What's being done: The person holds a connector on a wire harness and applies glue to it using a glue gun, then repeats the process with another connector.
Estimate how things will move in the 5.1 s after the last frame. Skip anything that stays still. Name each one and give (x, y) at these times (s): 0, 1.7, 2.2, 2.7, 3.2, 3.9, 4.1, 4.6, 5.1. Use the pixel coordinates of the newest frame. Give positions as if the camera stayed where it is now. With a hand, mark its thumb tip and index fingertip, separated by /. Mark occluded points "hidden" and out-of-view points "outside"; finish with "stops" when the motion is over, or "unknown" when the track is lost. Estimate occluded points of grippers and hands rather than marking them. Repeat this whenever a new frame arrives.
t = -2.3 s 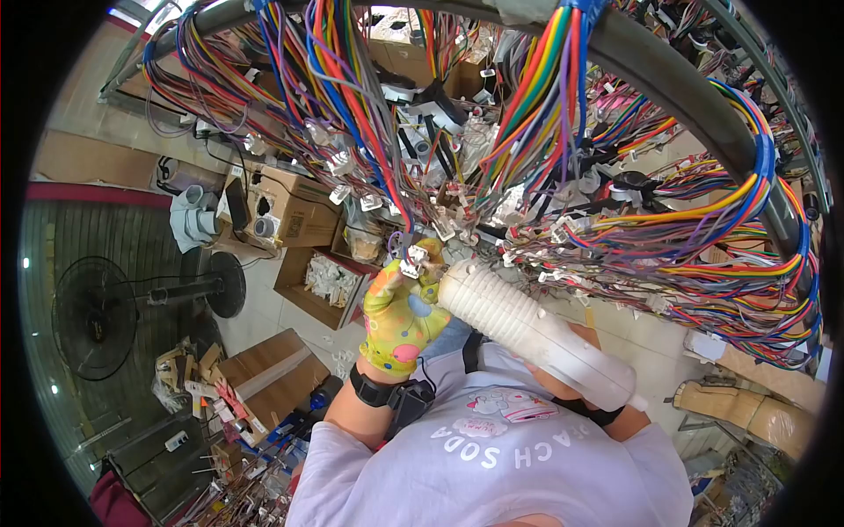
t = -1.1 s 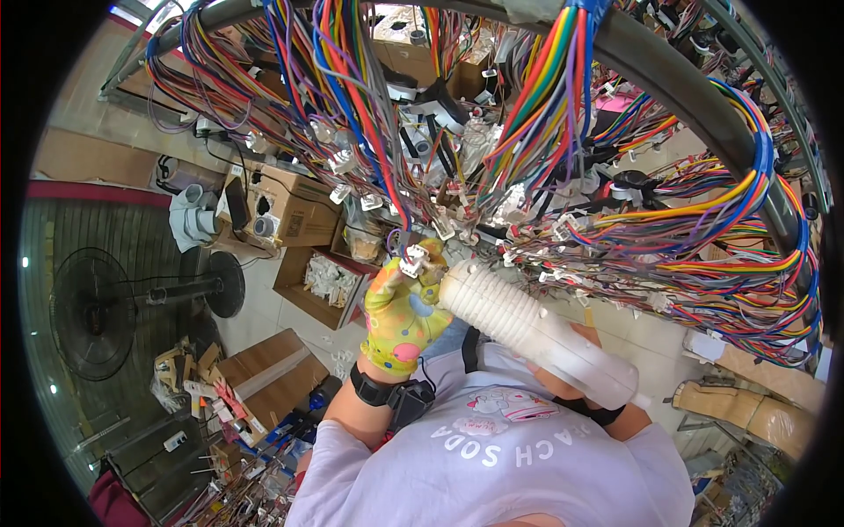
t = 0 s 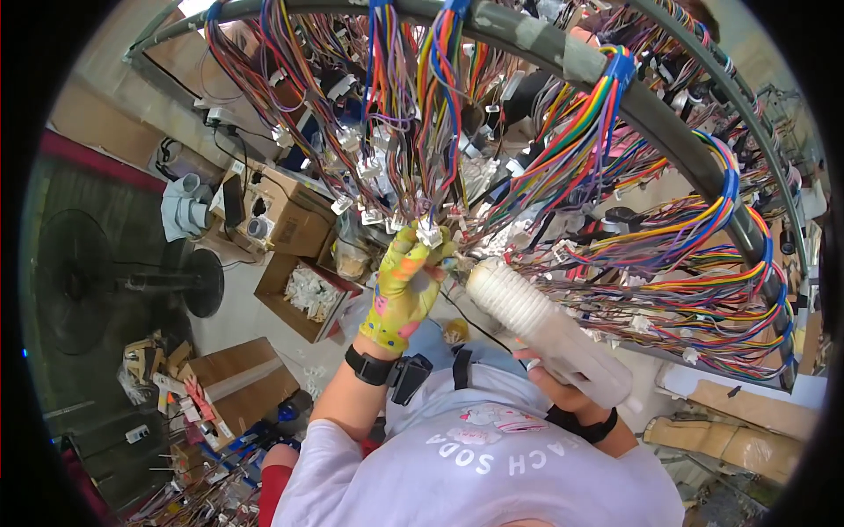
white glue gun: (550, 332) (580, 371) (564, 374) (559, 374) (559, 372) (560, 375) (560, 375) (571, 370) (568, 372)
left hand: (419, 252)/(420, 222) (502, 288)/(504, 261) (506, 299)/(493, 273) (497, 298)/(488, 274) (497, 298)/(489, 271) (496, 300)/(488, 271) (498, 301)/(490, 271) (502, 304)/(492, 271) (502, 307)/(492, 275)
right hand: (538, 372)/(531, 333) (560, 403)/(567, 369) (542, 400)/(547, 378) (537, 401)/(541, 379) (542, 394)/(540, 378) (549, 394)/(543, 381) (548, 394)/(544, 380) (557, 389)/(551, 374) (557, 391)/(551, 373)

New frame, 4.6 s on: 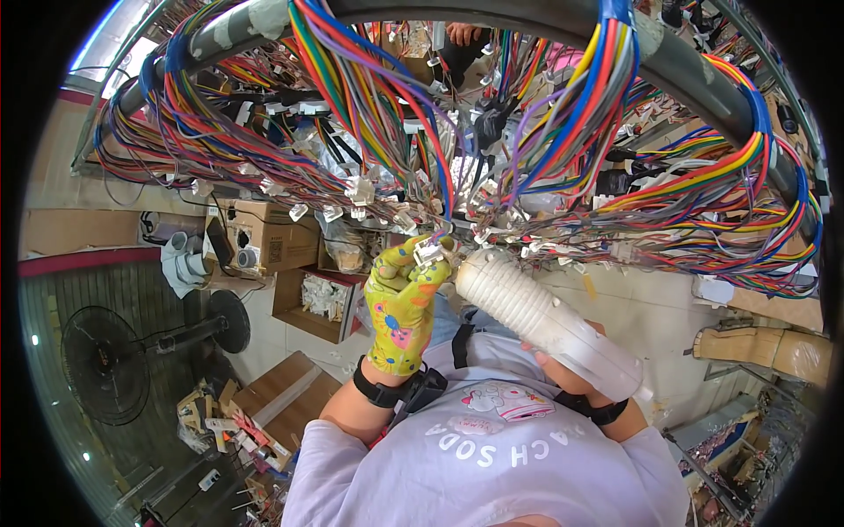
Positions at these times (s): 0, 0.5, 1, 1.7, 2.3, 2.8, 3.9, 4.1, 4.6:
left hand: (438, 273)/(419, 241) (438, 277)/(420, 246) (431, 276)/(416, 242) (410, 272)/(415, 235) (404, 271)/(415, 230) (406, 270)/(418, 229) (394, 262)/(420, 230) stops

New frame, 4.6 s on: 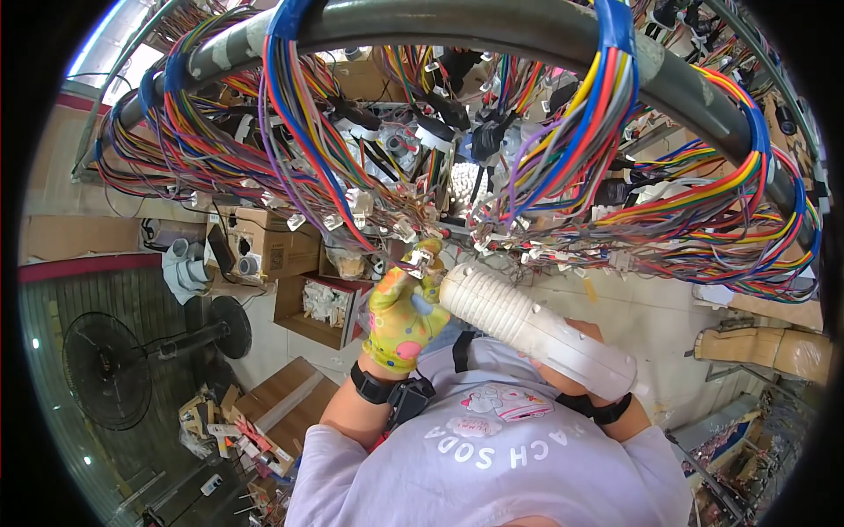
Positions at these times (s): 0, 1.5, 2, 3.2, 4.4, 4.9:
left hand: (393, 273)/(424, 248) (390, 274)/(425, 248) (386, 275)/(420, 247) (389, 273)/(424, 251) (396, 275)/(431, 246) (410, 273)/(415, 239)

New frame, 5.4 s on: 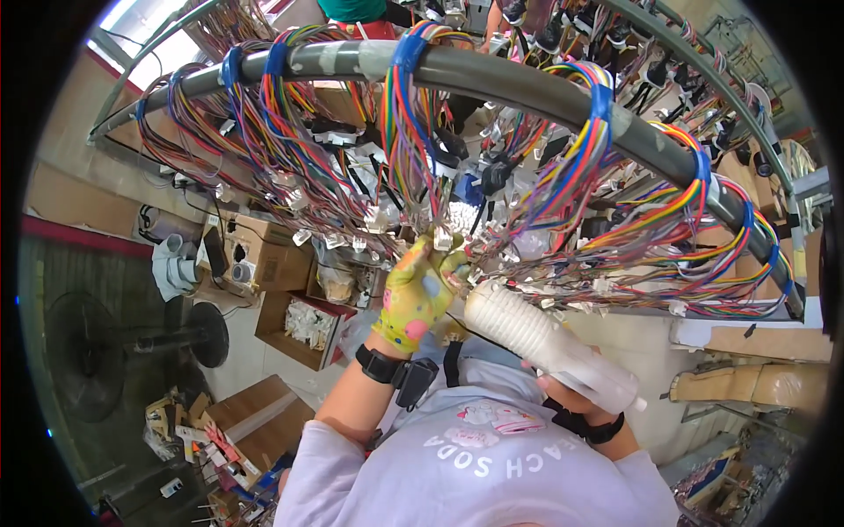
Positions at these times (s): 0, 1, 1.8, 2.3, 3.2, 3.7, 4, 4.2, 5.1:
white glue gun: (553, 347) (531, 336) (444, 322) (462, 323) (482, 332) (487, 335) (487, 336) (485, 335) (469, 325)
wide white connector with thin colored wires: hidden (407, 255) (361, 237) (365, 266) (388, 335) (396, 335) (396, 334) (397, 332) (380, 322)
left hand: (420, 248)/(440, 231) (383, 274)/(388, 272) (367, 254)/(371, 240) (364, 270)/(370, 261) (387, 343)/(385, 330) (392, 342)/(394, 329) (393, 341)/(396, 328) (394, 340)/(393, 326) (376, 329)/(376, 312)
right hand: (537, 386)/(537, 349) (526, 372)/(521, 352) (451, 363)/(440, 335) (477, 356)/(459, 333) (494, 363)/(476, 339) (499, 367)/(477, 347) (502, 366)/(477, 347) (500, 364)/(476, 343) (480, 357)/(461, 333)

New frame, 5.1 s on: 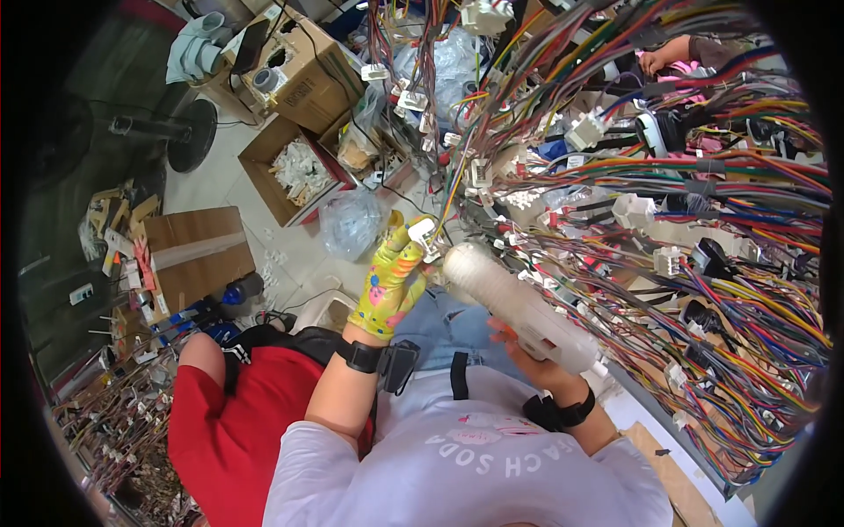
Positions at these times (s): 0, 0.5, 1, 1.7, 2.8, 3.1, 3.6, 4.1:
right hand: (508, 349)/(506, 311) (509, 341)/(507, 309) (509, 342)/(504, 317) (511, 340)/(509, 326) (513, 342)/(510, 323) (516, 338)/(513, 330) (515, 341)/(513, 316) (513, 342)/(508, 325)

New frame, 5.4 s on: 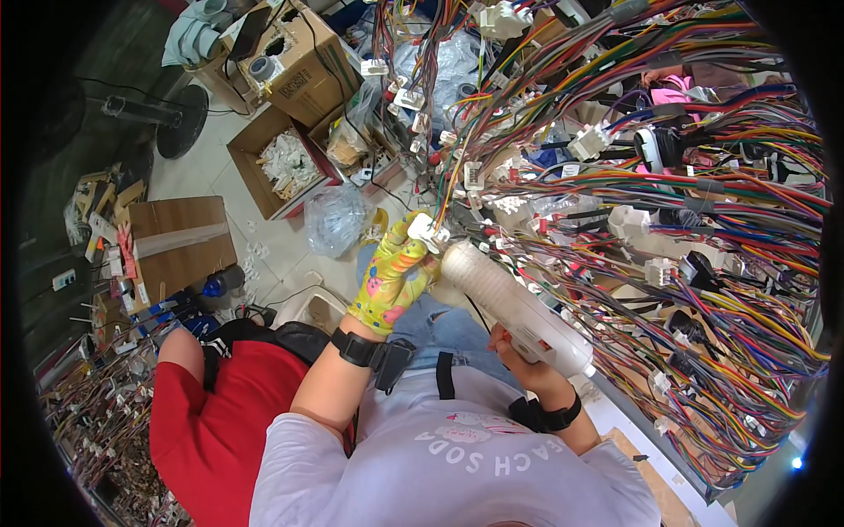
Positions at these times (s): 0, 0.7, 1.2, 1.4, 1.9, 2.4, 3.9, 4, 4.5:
left hand: (416, 246)/(419, 215) (418, 242)/(418, 212) (416, 244)/(418, 214) (418, 243)/(420, 214) (419, 239)/(420, 211) (424, 219)/(440, 210) stops
right hand: (498, 346)/(497, 323) (500, 348)/(501, 322) (501, 347)/(501, 323) (503, 347)/(503, 322) (504, 347)/(503, 320) (507, 346)/(509, 308) stops

